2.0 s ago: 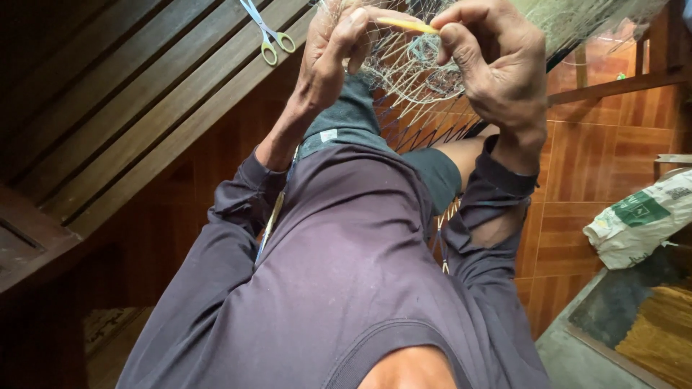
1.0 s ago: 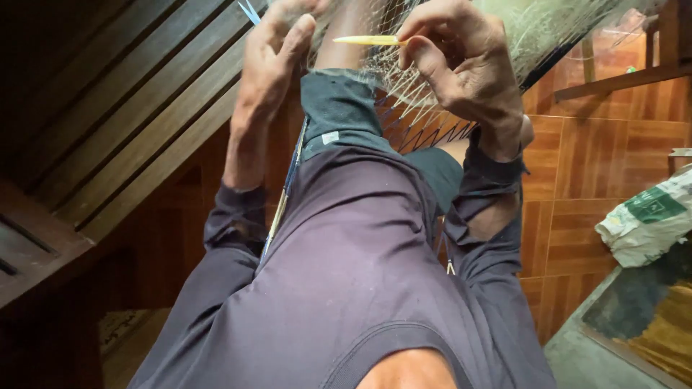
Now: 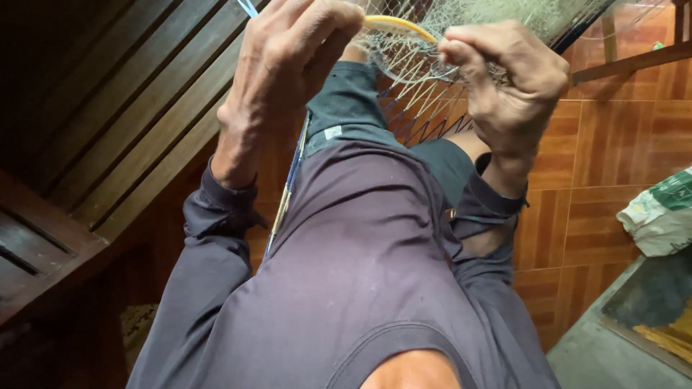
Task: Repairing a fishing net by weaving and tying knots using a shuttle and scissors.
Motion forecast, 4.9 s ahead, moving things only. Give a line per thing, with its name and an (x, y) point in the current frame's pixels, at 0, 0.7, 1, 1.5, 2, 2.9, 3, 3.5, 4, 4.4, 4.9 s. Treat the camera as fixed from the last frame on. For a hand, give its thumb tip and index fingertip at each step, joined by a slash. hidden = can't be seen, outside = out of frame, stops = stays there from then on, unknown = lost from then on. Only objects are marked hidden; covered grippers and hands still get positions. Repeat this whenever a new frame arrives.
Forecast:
yellow netting shuttle: (391, 23) (361, 17) (368, 55) (360, 63) (324, 78) (397, 91) (401, 95) (354, 65) (342, 48) (350, 66) (331, 48)
pale green fishing net: (492, 16) (493, 32) (492, 32) (496, 31) (483, 38) (484, 41) (487, 39) (480, 41) (478, 44) (517, 46) (489, 40)
left hand: (359, 21)/(351, 28) (336, 50)/(332, 13) (345, 88)/(348, 76) (361, 111)/(361, 73) (345, 86)/(337, 79) (395, 73)/(402, 54) (397, 71)/(408, 52) (366, 44)/(372, 38) (359, 29)/(362, 27) (365, 40)/(373, 39) (348, 26)/(349, 37)
right hand: (443, 41)/(445, 36) (432, 66)/(423, 62) (401, 66)/(392, 58) (420, 51)/(412, 43) (400, 64)/(395, 54) (403, 81)/(399, 81) (410, 77)/(405, 71) (475, 66)/(470, 74) (522, 72)/(521, 80) (426, 76)/(441, 37) (427, 56)/(415, 50)

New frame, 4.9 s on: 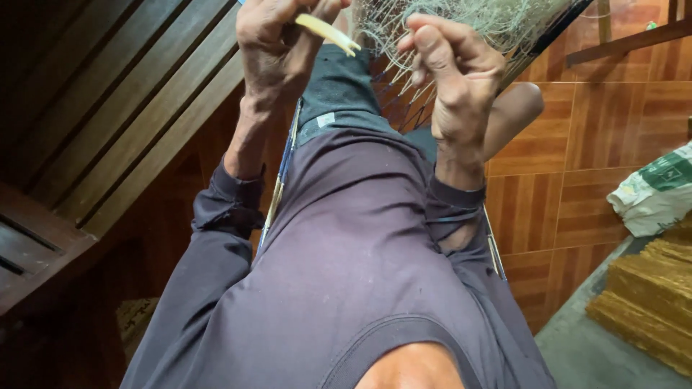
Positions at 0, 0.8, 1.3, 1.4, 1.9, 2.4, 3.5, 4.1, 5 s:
yellow netting shuttle: (319, 28) (302, 12) (238, 82) (256, 56) (270, 44) (324, 99) (273, 87) (249, 94) (252, 53)
pale green fishing net: (487, 16) (436, 25) (484, 16) (482, 15) (482, 14) (493, 12) (507, 9) (489, 3) (489, 8)
left hand: (337, 2)/(338, 16) (308, 5)/(311, 23) (293, 30)/(293, 50) (311, 24)/(305, 47) (347, 34)/(357, 26) (379, 57)/(378, 42) (337, 47)/(339, 54) (301, 41)/(313, 46) (336, 56)/(329, 71)
right hand: (421, 34)/(408, 28) (463, 34)/(456, 35) (391, 57)/(389, 49) (385, 56)/(383, 48) (372, 57)/(370, 51) (389, 47)/(390, 49) (331, 16)/(334, 28) (325, 19)/(327, 31) (331, 46)/(338, 48)

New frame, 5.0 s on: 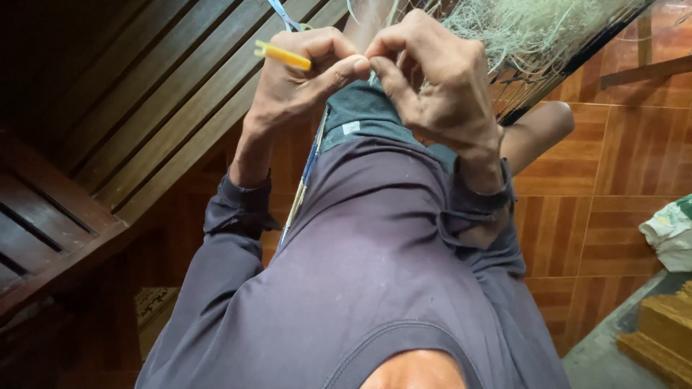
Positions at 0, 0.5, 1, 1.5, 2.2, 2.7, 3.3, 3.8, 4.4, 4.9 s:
yellow netting shuttle: (292, 59) (269, 74) (271, 78) (286, 97) (279, 101) (284, 72) (299, 79) (299, 79) (316, 72) (317, 82)
pale green fishing net: (524, 28) (529, 26) (529, 25) (528, 25) (535, 25) (536, 24) (531, 29) (525, 30) (538, 29) (544, 24)
left hand: (370, 66)/(362, 80) (343, 54)/(346, 66) (340, 57)/(344, 63) (352, 66)/(345, 65) (340, 60)/(345, 62) (350, 55)/(357, 66) (372, 66)/(368, 72) (370, 62)/(371, 69) (368, 69)/(355, 20) (356, 76)/(335, 113)
right hand: (367, 57)/(373, 59) (384, 46)/(376, 45) (362, 55)/(354, 37) (360, 60)/(367, 66) (366, 39)/(349, 35) (374, 50)/(355, 34) (382, 64)/(387, 71) (396, 63)/(399, 69) (384, 45)/(388, 48) (418, 11)/(415, 16)

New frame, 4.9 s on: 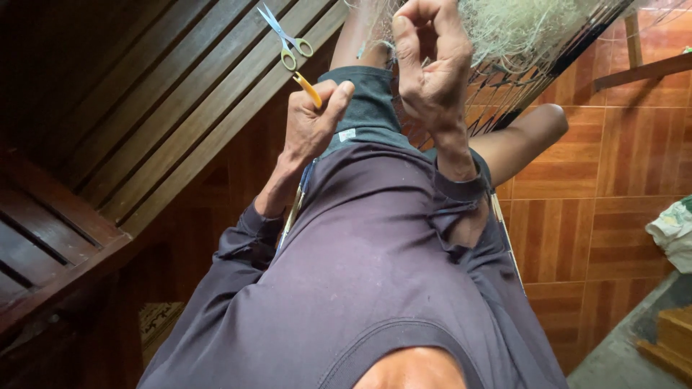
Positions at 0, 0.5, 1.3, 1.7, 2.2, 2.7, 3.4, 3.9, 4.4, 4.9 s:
yellow netting shuttle: (310, 92) (329, 100) (336, 98) (341, 105) (342, 109) (339, 114) (339, 117) (340, 119) (341, 119) (293, 86)
pale green fishing net: (519, 28) (525, 4) outside outside outside outside outside outside outside outside
left hand: (348, 85)/(329, 121) (356, 97)/(327, 122) (359, 101)/(327, 120) (367, 107)/(350, 131) (369, 110)/(351, 135) (370, 113)/(350, 138) (369, 116)/(350, 141) (368, 116)/(347, 142) (367, 116)/(346, 142) (320, 76)/(343, 70)
right hand: (401, 21)/(399, 26) (412, 4)/(408, 10) (410, 11)/(413, 19) (407, 13)/(403, 15) (399, 26)/(382, 37) (405, 16)/(392, 31) (401, 25)/(386, 40) (398, 25)/(384, 39) (394, 28)/(379, 40) (366, 61)/(358, 58)

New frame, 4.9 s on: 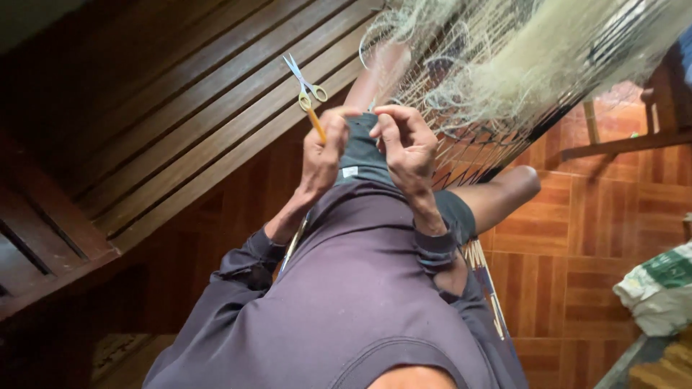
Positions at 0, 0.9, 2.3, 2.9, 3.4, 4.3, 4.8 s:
yellow netting shuttle: (318, 128) (333, 73) (251, 72) (230, 85) (232, 98) (257, 118) (261, 122)
scissors with yellow-green handles: (305, 85) (305, 85) hidden hidden (340, 168) (365, 127) (361, 124)
pale green fishing net: (519, 59) (512, 85) (452, 60) (428, 64) (391, 86) (438, 96) (437, 104)
left hand: (343, 121)/(362, 119) (371, 87)/(380, 82) (293, 67)/(303, 70) (279, 72)/(285, 76) (267, 70)/(264, 91) (314, 87)/(311, 83) (318, 91)/(311, 87)
right hand: (384, 114)/(378, 111) (352, 135)/(347, 128) (302, 110)/(307, 101) (301, 109)/(308, 114) (351, 177)/(353, 164) (381, 153)/(397, 120) (376, 151)/(388, 124)

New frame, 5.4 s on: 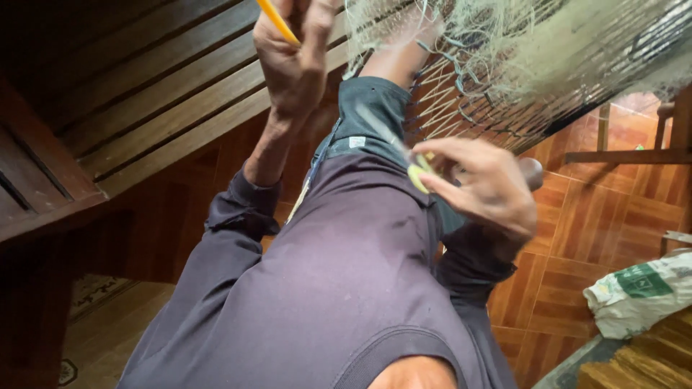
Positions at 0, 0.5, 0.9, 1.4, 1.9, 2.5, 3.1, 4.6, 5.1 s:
yellow netting shuttle: (280, 23) (238, 4) (267, 9) (309, 22) (423, 109) (385, 199) (361, 200) (414, 150) (591, 158)
scissors with yellow-green handles: (400, 150) (320, 69) (317, 66) (363, 57) stops
pale green fishing net: (530, 45) (545, 30) (581, 20) (581, 20) (581, 20) (581, 20) (614, 72) outside (687, 81)
left hand: outside/(315, 36) outside/(286, 10) (304, 2)/outside (328, 20)/outside (411, 96)/(411, 39) (377, 79)/(394, 80) (409, 64)/(427, 69) (358, 23)/outside (362, 19)/outside
right hand: (415, 159)/(416, 138) (318, 83)/(328, 73) (315, 72)/(321, 62) (345, 109)/(342, 98) (409, 112)/(413, 99) (405, 154)/(383, 159) (352, 161)/(336, 171) (458, 93)/(425, 76) (643, 125)/(683, 104)

